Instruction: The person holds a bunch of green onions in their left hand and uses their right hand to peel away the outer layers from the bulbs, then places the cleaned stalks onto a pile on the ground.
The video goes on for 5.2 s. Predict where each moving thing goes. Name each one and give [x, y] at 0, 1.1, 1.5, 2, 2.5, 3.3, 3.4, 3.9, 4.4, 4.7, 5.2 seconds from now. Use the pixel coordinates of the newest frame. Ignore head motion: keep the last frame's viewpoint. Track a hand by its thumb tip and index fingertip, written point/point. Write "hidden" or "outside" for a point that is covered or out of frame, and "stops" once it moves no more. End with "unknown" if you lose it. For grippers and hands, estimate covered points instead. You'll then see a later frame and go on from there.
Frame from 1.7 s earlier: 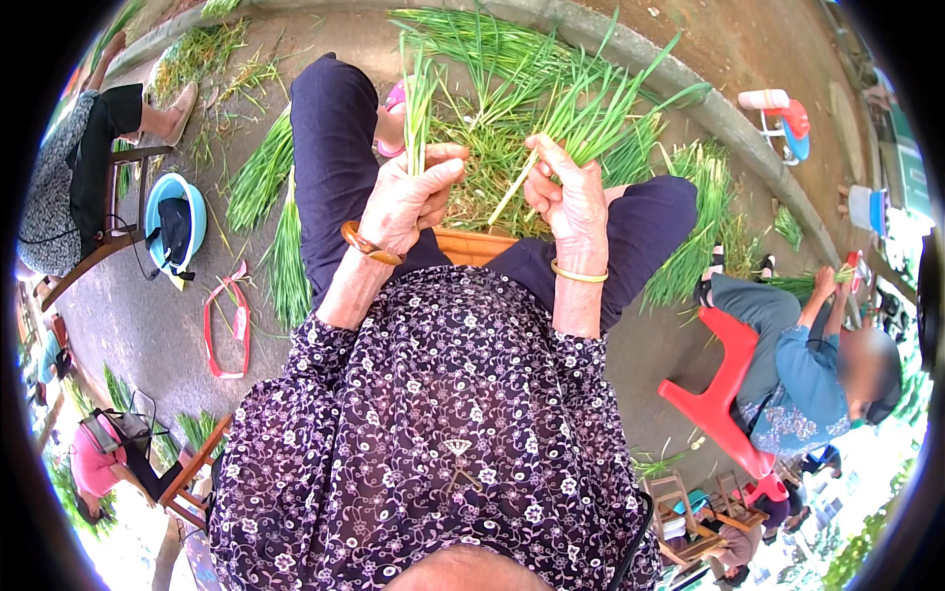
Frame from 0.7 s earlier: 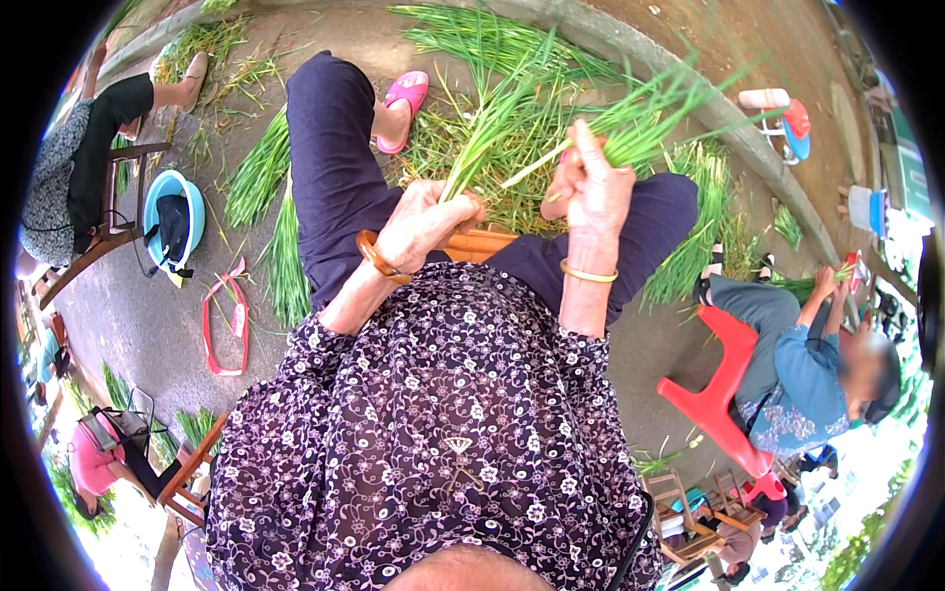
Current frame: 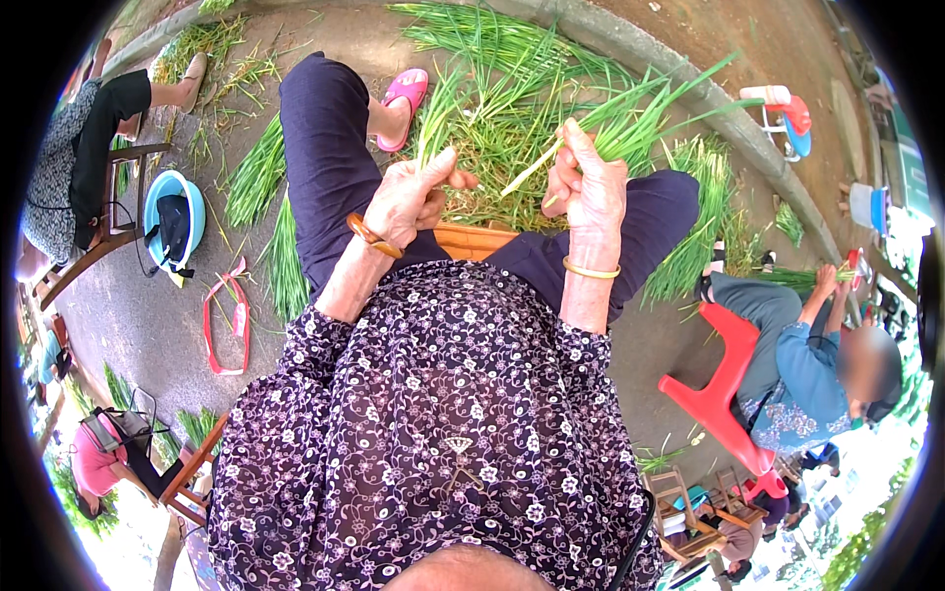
large bunch of green onions: [620, 133] [539, 143] [535, 137] [617, 138] [614, 142] [582, 133] [581, 136] [582, 136] [601, 140] [575, 138] [573, 146]
left hand: [451, 154]/[461, 178] [463, 171]/[476, 172] [474, 184]/[478, 179] [470, 185]/[472, 185] [464, 176]/[477, 178] [467, 164]/[486, 160] [462, 160]/[483, 155] [460, 155]/[480, 149] [458, 163]/[477, 163] [461, 165]/[479, 171] [446, 145]/[459, 156]
right hand: [570, 127]/[575, 141] [520, 134]/[487, 136] [523, 130]/[486, 130] [603, 129]/[577, 126] [600, 137]/[582, 135] [528, 147]/[520, 143] [521, 155]/[520, 146] [517, 156]/[522, 150] [551, 146]/[549, 141] [534, 151]/[526, 139] [542, 161]/[525, 152]

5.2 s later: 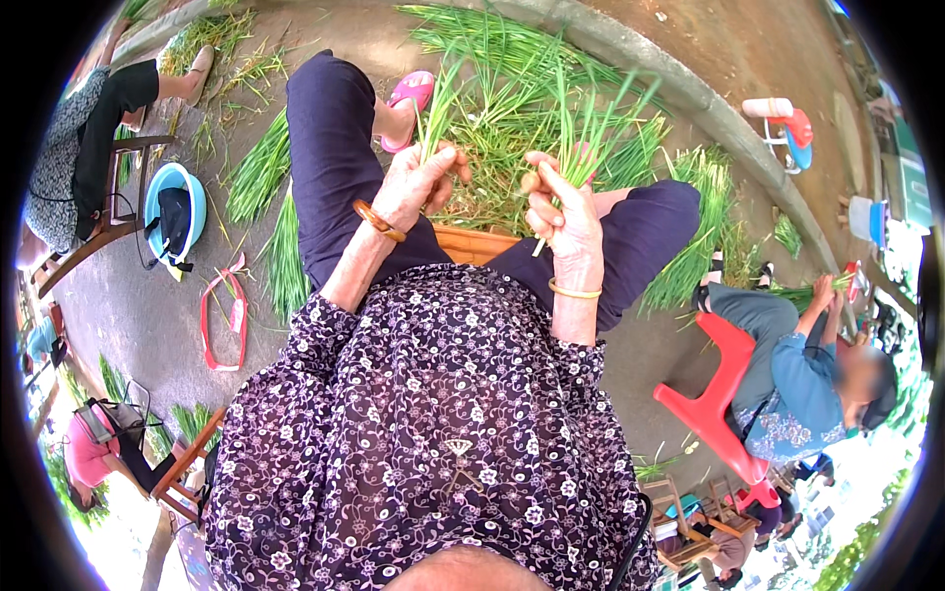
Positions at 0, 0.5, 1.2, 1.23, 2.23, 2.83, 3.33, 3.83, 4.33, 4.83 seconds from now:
small bunch of green onions: [436, 118] [454, 119] [448, 128] [448, 127] [442, 123] [439, 126] [447, 137] [436, 129] [445, 131] [486, 144]
large bunch of green onions: [579, 155] [570, 150] [568, 149] [568, 149] [576, 150] [576, 150] [565, 143] [574, 150] [562, 150] [528, 136]
left hand: [453, 150]/[466, 161] [463, 156]/[483, 169] [462, 163]/[472, 174] [462, 163]/[473, 173] [467, 163]/[464, 175] [460, 169]/[466, 161] [464, 173]/[477, 166] [463, 171]/[470, 162] [469, 173]/[472, 170] [494, 203]/[493, 174]
right hand: [548, 169]/[532, 159] [529, 171]/[518, 156] [533, 165]/[521, 158] [533, 165]/[521, 158] [536, 166]/[526, 160] [536, 166]/[526, 160] [531, 165]/[524, 155] [540, 161]/[531, 157] [521, 164]/[512, 163] [484, 167]/[489, 178]

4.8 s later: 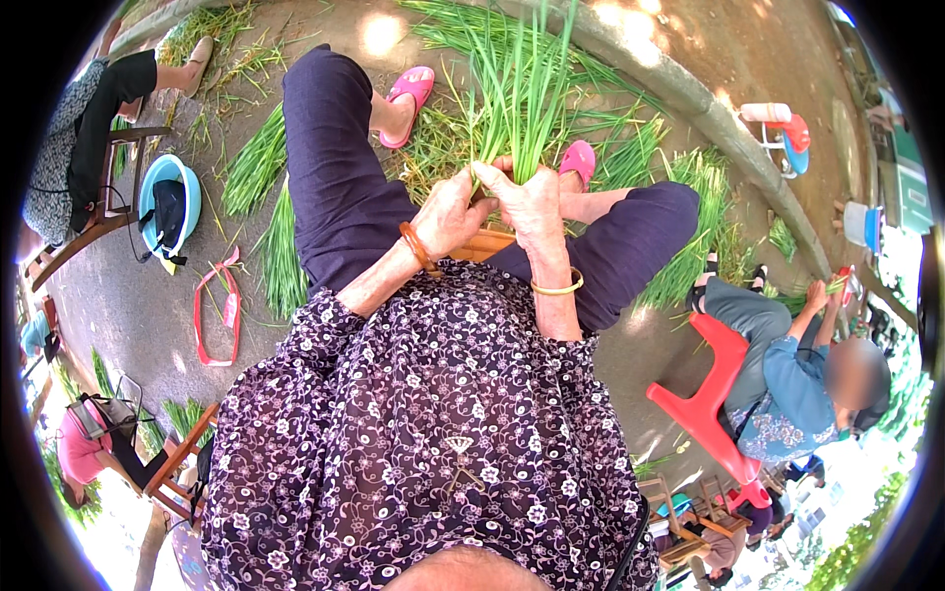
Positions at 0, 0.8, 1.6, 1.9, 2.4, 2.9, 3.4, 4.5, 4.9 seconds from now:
small bunch of green onions: [486, 140] [448, 121] [444, 130] [450, 128] [452, 131] [454, 130] [466, 147] [391, 69] [439, 97]
large bunch of green onions: [529, 133] [565, 143] [563, 145] [558, 143] [559, 143] [548, 142] [528, 145] [571, 158] [544, 142]
left hand: [493, 200]/[492, 170] [458, 156]/[474, 151] [466, 168]/[472, 161] [475, 181]/[478, 171] [478, 187]/[480, 177] [472, 166]/[480, 170] [469, 159]/[474, 173] [416, 81]/[426, 82] [467, 127]/[454, 130]
right hand: [485, 163]/[488, 174] [521, 157]/[525, 161] [526, 149]/[519, 144] [521, 146]/[514, 147] [514, 149]/[511, 154] [504, 159]/[500, 159] [484, 178]/[486, 180] [537, 186]/[538, 191] [494, 167]/[500, 162]

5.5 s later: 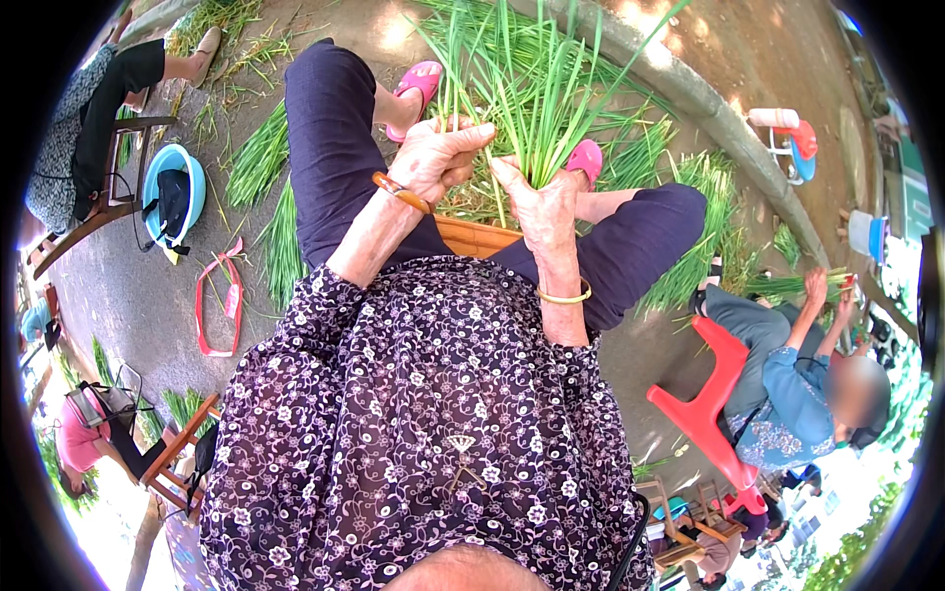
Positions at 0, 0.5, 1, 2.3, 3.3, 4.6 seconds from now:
small bunch of green onions: [450, 92] [383, 57] [437, 73] [462, 84] [462, 84] [407, 77]
large bunch of green onions: [543, 140] [564, 163] [561, 155] [529, 146] [550, 148] [612, 164]
left hand: [488, 128]/[477, 133] [423, 70]/[429, 72] [459, 97]/[468, 98] [480, 138]/[488, 127] [477, 129]/[490, 119] [433, 101]/[445, 93]
right hand: [499, 165]/[499, 167] [529, 188]/[531, 194] [528, 175]/[525, 173] [499, 172]/[488, 183] [510, 167]/[496, 183] [577, 182]/[569, 195]

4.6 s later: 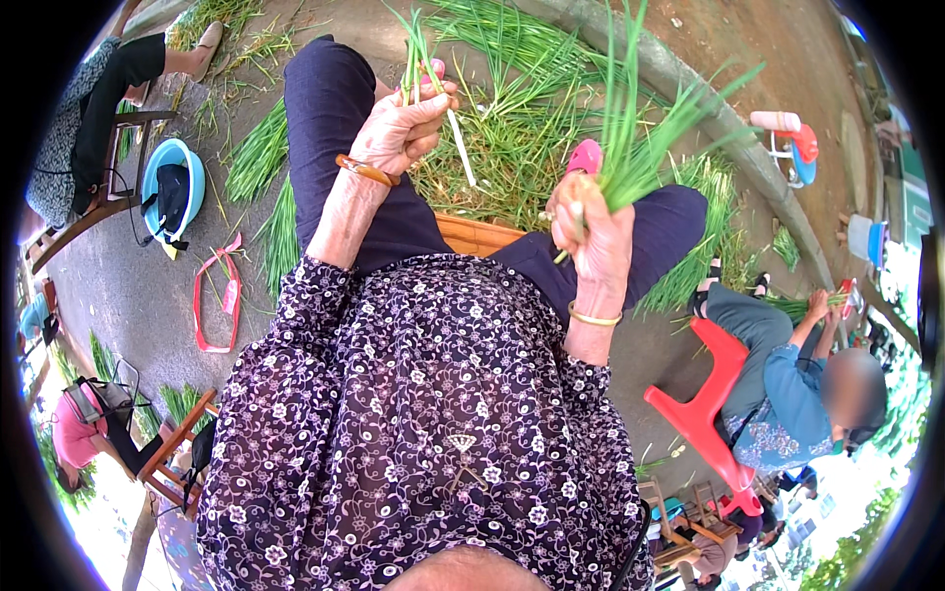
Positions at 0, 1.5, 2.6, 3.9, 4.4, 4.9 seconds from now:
small bunch of green onions: [415, 71] [463, 91] [472, 90] [464, 97] [502, 123] [506, 133]
large bunch of green onions: [623, 165] [533, 140] [552, 150] [630, 157] [565, 148] [558, 147]
left hand: [441, 96]/[453, 88] [481, 133]/[493, 133] [497, 135]/[494, 138] [487, 163]/[491, 143] [515, 198]/[522, 142] [513, 206]/[521, 166]
right hand: [587, 183]/[578, 196] [511, 164]/[490, 165] [525, 178]/[504, 181] [600, 174]/[584, 170] [507, 169]/[516, 162] [502, 175]/[514, 169]

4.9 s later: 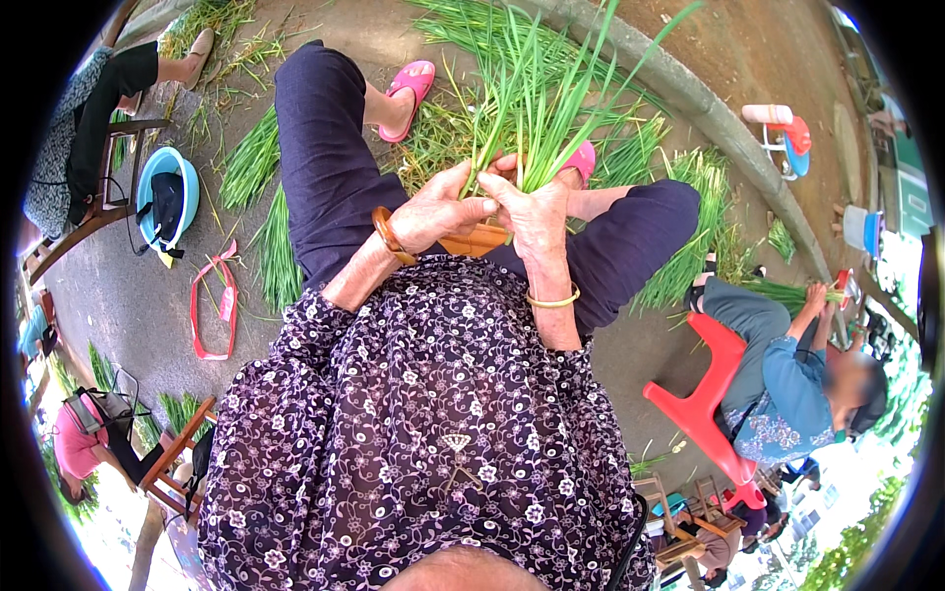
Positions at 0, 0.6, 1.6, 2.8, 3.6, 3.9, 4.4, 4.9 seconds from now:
small bunch of green onions: [490, 133] [404, 102] [469, 97] [399, 83] [467, 129] stops
large bunch of green onions: [542, 145] [566, 152] [559, 161] [616, 164] [569, 149] [560, 147] [565, 150] [554, 145]
left hand: [499, 204]/[507, 165] [421, 123]/[440, 135] [507, 141]/[505, 135] [412, 99]/[402, 119] [491, 174]/[484, 173] [491, 183]/[487, 181] [484, 185]/[487, 179] [491, 191]/[491, 186]
right hand: [487, 174]/[500, 168] [535, 175]/[540, 158] [512, 190]/[519, 175] [584, 193]/[587, 173] [526, 168]/[537, 156] [515, 166]/[527, 157] [546, 154]/[534, 149] [536, 153]/[516, 141]

